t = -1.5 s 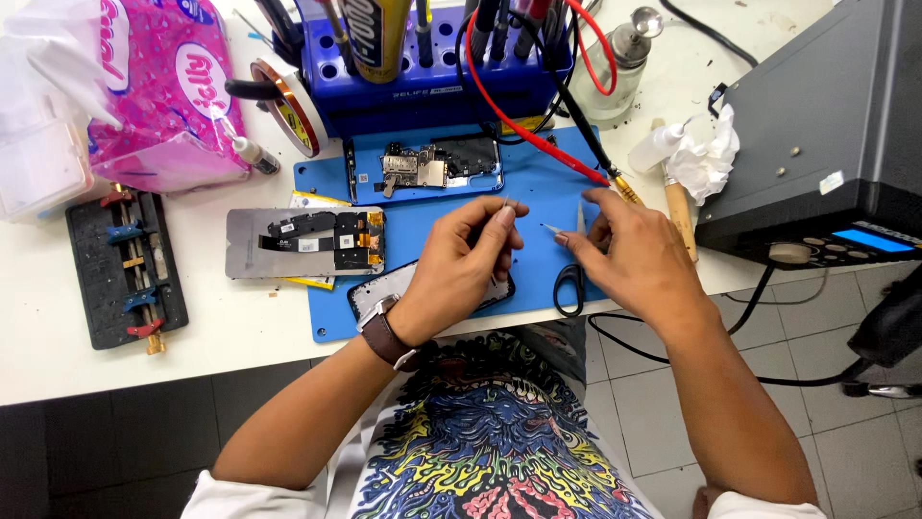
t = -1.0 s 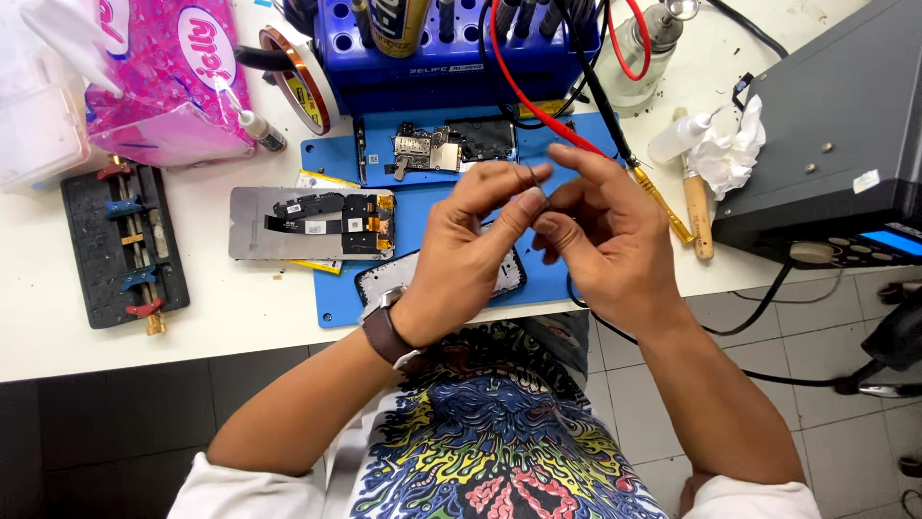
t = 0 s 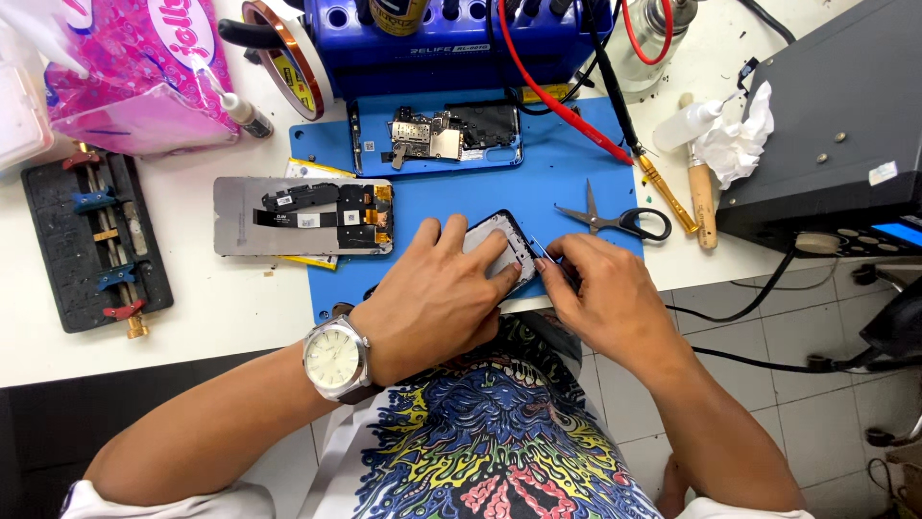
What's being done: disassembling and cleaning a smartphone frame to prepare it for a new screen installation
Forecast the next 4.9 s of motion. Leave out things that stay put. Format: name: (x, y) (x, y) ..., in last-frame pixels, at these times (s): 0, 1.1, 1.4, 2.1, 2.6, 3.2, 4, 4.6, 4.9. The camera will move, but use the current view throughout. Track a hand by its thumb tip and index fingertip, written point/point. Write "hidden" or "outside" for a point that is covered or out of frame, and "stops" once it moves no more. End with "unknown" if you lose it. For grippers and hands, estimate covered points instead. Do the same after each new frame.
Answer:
phone frame with silver plate and black rim: (464, 268) (470, 268) (470, 268) (470, 265) (470, 265) (462, 267) (443, 266) stops
thin metal scraping tool: (545, 252) (541, 250) (536, 252) (533, 244) (530, 242) (541, 246) (530, 242) stops
left hand: (486, 315)/(496, 280) (496, 304)/(502, 273) (496, 304)/(500, 275) (501, 300)/(502, 272) (504, 292)/(503, 269) (496, 305)/(503, 272) (475, 304)/(501, 270) (488, 299)/(496, 269) (486, 299)/(498, 268)
right hand: (543, 260)/(547, 260) (548, 254)/(548, 250) (541, 259)/(545, 257) (534, 249)/(541, 250) (535, 245)/(542, 248) (541, 246)/(542, 244) (532, 251)/(526, 243) (531, 249)/(527, 239) (528, 243)/(526, 236)

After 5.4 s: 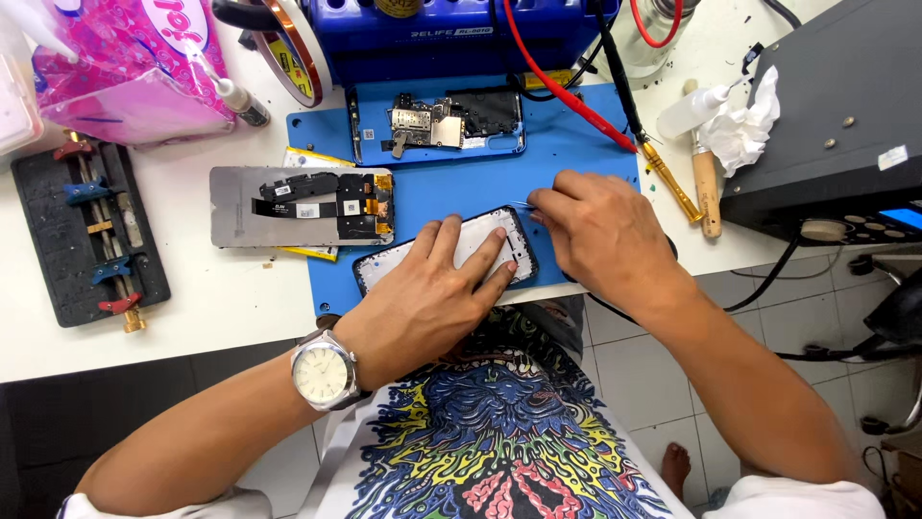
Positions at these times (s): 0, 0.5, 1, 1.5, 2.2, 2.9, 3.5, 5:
phone frame with silver plate and black rim: (444, 259) (442, 260) (452, 262) (476, 245) (473, 237) stops
thin metal scraping tool: (527, 208) (516, 206) (525, 217) (541, 233) (591, 205) (564, 249) stops
left hand: (476, 299)/(511, 259) (480, 298)/(504, 263) (481, 311)/(513, 273) (513, 348)/(540, 281) (509, 305)/(545, 272) (531, 300)/(539, 263) (539, 295)/(542, 262) (538, 292)/(545, 263)
right hand: (538, 212)/(536, 201) (536, 195)/(525, 198) (539, 222)/(533, 210) (555, 239)/(551, 224) (587, 218)/(587, 201) (573, 258)/(576, 250) (573, 254)/(577, 250) (583, 262)/(582, 246)

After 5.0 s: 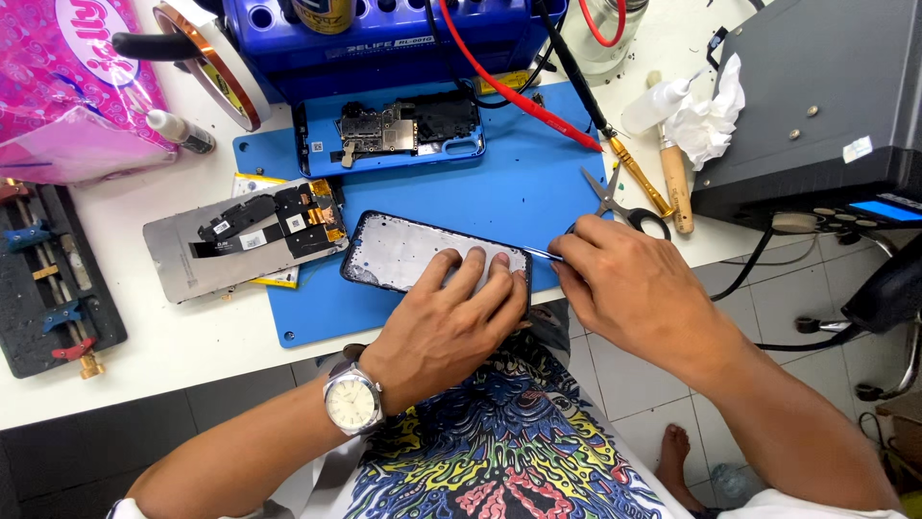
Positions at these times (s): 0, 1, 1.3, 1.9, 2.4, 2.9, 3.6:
thin metal scraping tool: (543, 254) (547, 253) (544, 251) (508, 242) (497, 238) (492, 237) (474, 232)
left hand: (511, 306)/(516, 275) (524, 312)/(520, 270) (523, 313)/(519, 270) (506, 308)/(516, 269) (500, 318)/(503, 275) (463, 305)/(485, 277) (468, 301)/(483, 274)
right hand: (557, 269)/(555, 251) (568, 265)/(558, 247) (564, 263)/(553, 246) (527, 253)/(526, 245) (512, 254)/(505, 245) (509, 247)/(501, 238) (490, 237)/(481, 233)

